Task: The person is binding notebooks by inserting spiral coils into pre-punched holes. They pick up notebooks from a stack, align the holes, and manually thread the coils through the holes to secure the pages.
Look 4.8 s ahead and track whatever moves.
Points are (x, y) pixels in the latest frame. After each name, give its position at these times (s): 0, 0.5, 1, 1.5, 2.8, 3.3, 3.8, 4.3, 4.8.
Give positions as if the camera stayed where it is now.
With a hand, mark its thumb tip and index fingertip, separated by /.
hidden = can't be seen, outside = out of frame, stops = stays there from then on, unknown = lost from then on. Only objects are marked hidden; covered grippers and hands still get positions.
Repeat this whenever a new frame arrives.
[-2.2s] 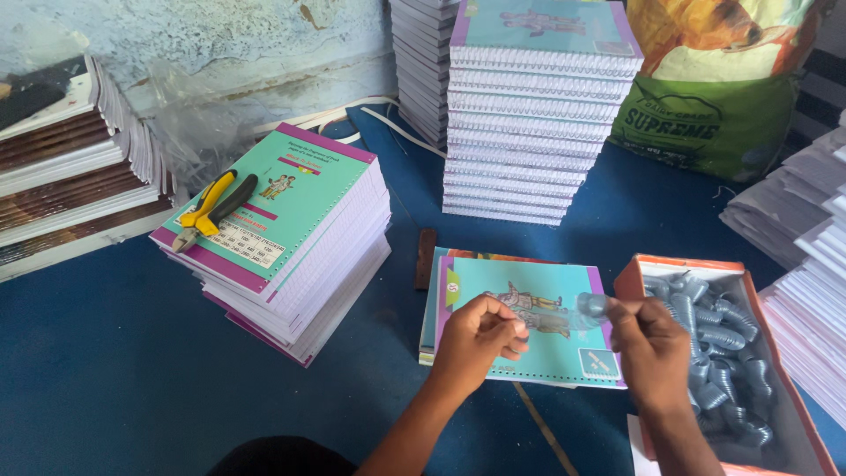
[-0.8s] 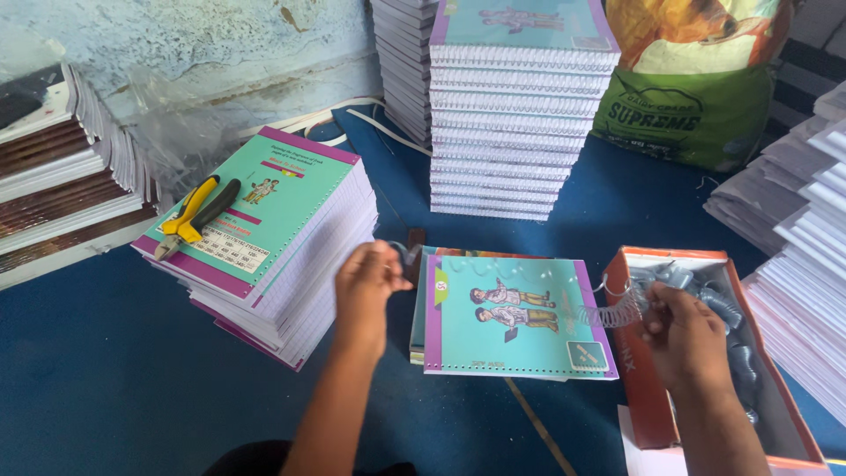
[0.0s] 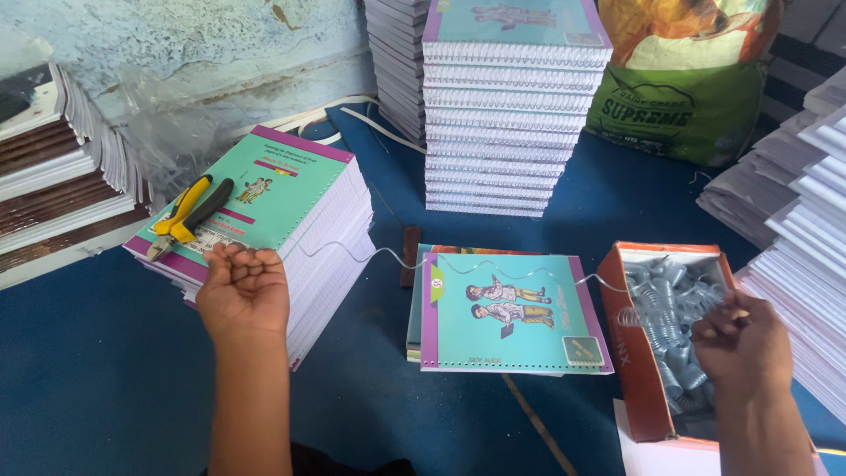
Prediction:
clear plastic spiral coil: (542, 275) (530, 293) (502, 331) (492, 331) (392, 389) (391, 391) (418, 367) (372, 394) (368, 401)
left hand: (204, 250)/(220, 245) (443, 267)/(445, 281) (494, 302)/(507, 326) (486, 347)/(492, 316) (437, 366)/(437, 352) (439, 380)/(444, 361) (426, 383)/(423, 372) (423, 366)/(419, 338) (421, 362)/(428, 350)
right hand: (738, 295)/(736, 300) (605, 287)/(601, 302) (499, 359)/(498, 344) (525, 339)/(509, 346) (453, 374)/(451, 349) (459, 365)/(450, 377) (467, 353)/(456, 366) (447, 353)/(437, 363) (434, 367)/(429, 349)

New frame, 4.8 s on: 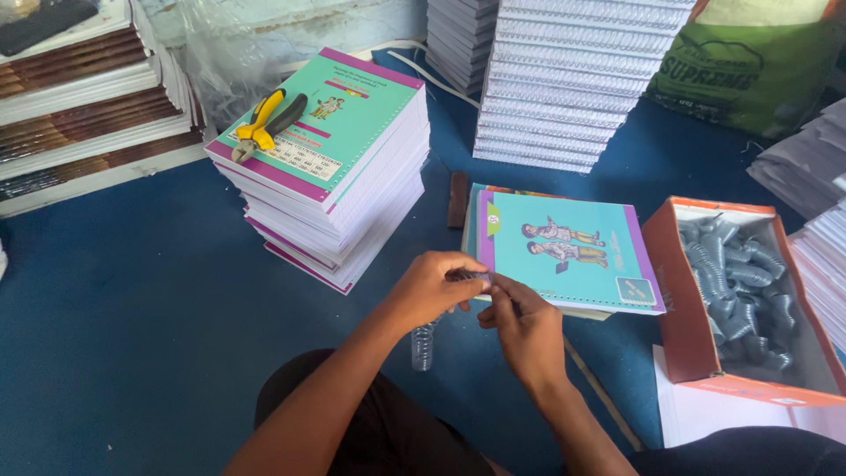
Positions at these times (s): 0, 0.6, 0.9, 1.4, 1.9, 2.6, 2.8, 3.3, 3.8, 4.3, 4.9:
clear plastic spiral coil: (428, 317) (429, 313) (421, 321) (425, 323) (426, 324) (436, 322) (436, 322) (436, 319) (441, 331) (434, 308) (430, 318)
left hand: (484, 285)/(487, 276) (475, 297)/(474, 274) (471, 292)/(469, 287) (470, 288)/(469, 289) (475, 287)/(471, 295) (478, 280)/(479, 293) (480, 278)/(480, 291) (482, 277)/(479, 293) (479, 293)/(474, 291) (471, 278)/(468, 293) (465, 296)/(466, 307)
right hand: (495, 290)/(488, 276) (487, 299)/(474, 299) (480, 304)/(466, 307) (482, 296)/(469, 300) (482, 297)/(470, 304) (489, 299)/(476, 300) (487, 296)/(476, 302) (486, 293)/(474, 302) (491, 288)/(478, 303) (476, 299)/(471, 300) (485, 294)/(473, 302)

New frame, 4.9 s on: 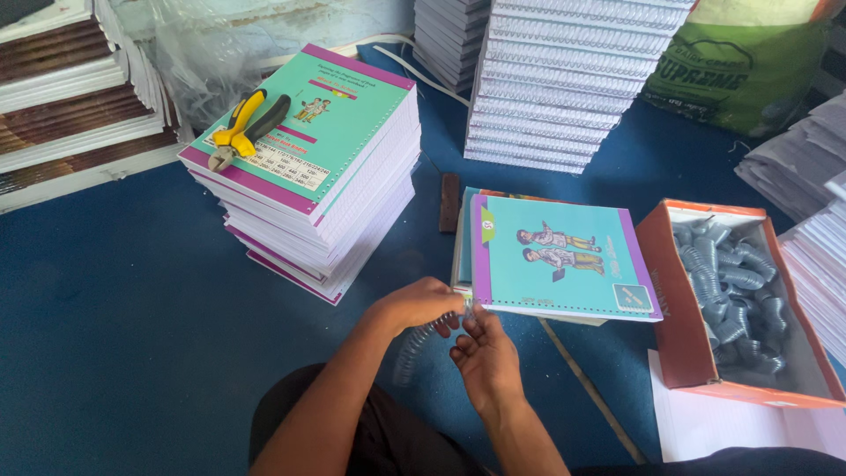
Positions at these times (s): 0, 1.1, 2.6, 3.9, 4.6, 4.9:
clear plastic spiral coil: (424, 331) (433, 315) (430, 320) (442, 320) (426, 329) (438, 321)
left hand: (460, 306)/(460, 317) (468, 307)/(463, 294) (471, 289)/(459, 312) (471, 315)/(463, 297) (475, 319)/(466, 303) (469, 296)/(458, 313)
right hand: (481, 305)/(468, 313) (495, 304)/(472, 305) (486, 302)/(479, 297) (494, 293)/(470, 312) (495, 301)/(482, 295) (493, 296)/(482, 302)

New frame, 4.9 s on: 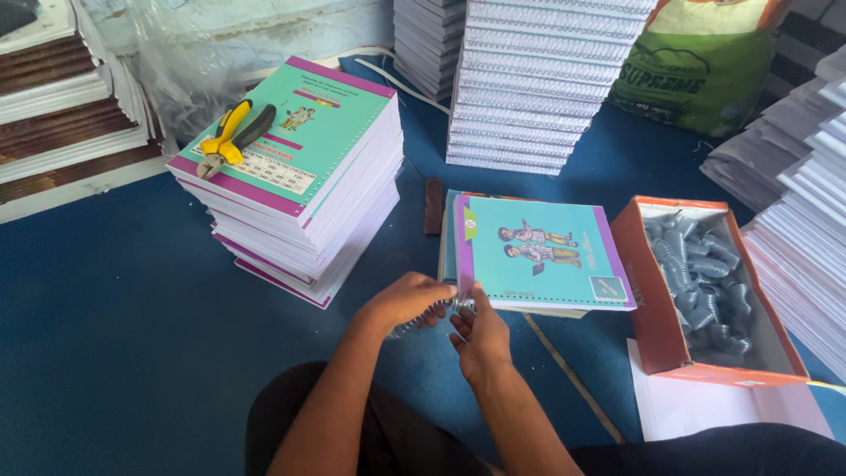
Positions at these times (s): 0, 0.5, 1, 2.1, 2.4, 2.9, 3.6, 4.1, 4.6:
left hand: (454, 289)/(444, 307) (455, 303)/(450, 297) (454, 310)/(451, 301) (453, 298)/(447, 303) (453, 303)/(445, 298) (452, 307)/(445, 304) (450, 296)/(440, 314) (449, 289)/(440, 318) (452, 299)/(444, 310)

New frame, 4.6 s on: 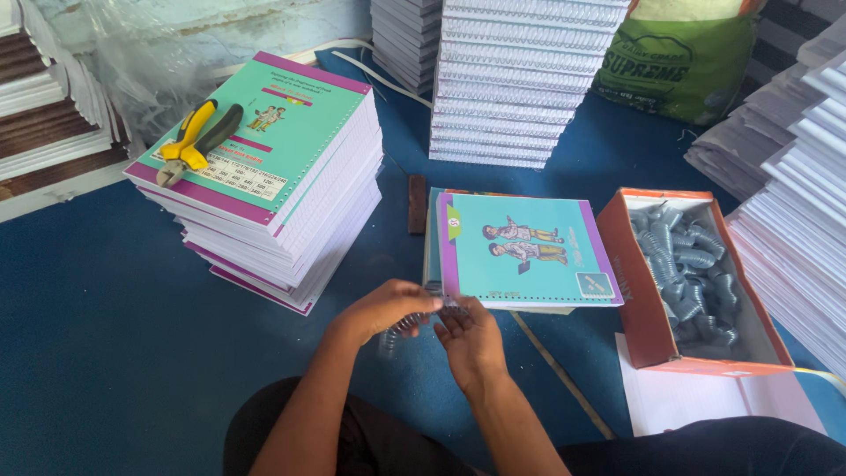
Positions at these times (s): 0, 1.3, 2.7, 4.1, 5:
right hand: (466, 296)/(454, 294) (467, 295)/(457, 292) (494, 294)/(464, 297) (489, 290)/(469, 298) (479, 290)/(471, 305)

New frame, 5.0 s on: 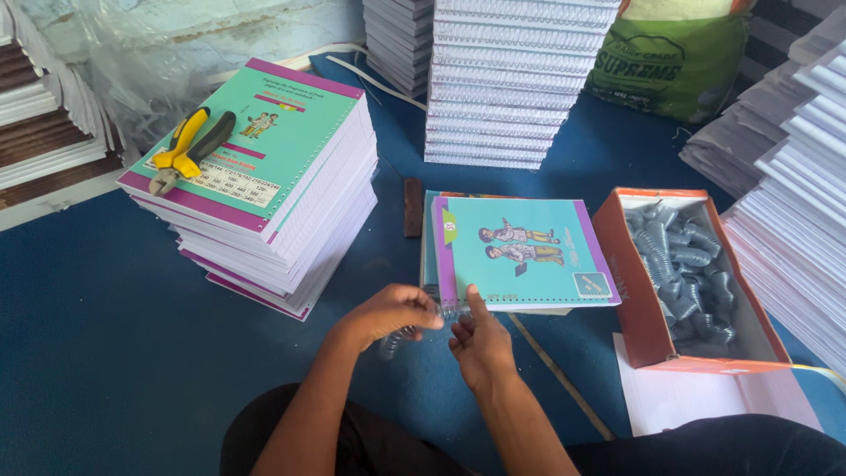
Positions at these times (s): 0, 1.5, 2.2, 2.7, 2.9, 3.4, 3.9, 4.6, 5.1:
clear plastic spiral coil: (423, 321) (418, 325) (418, 324) (418, 320) (417, 325) (423, 316) (437, 308) (447, 311) (433, 313)
left hand: (442, 314)/(433, 313) (449, 306)/(442, 309) (442, 321)/(437, 309) (443, 290)/(433, 324) (444, 316)/(436, 307) (443, 314)/(434, 310) (450, 311)/(435, 304) (446, 315)/(438, 315) (447, 324)/(436, 309)
right hand: (474, 293)/(466, 307) (489, 283)/(462, 299) (491, 293)/(469, 294) (471, 297)/(470, 290) (480, 290)/(469, 306) (472, 297)/(470, 303) (471, 291)/(462, 303) (499, 285)/(466, 312) (500, 290)/(473, 316)

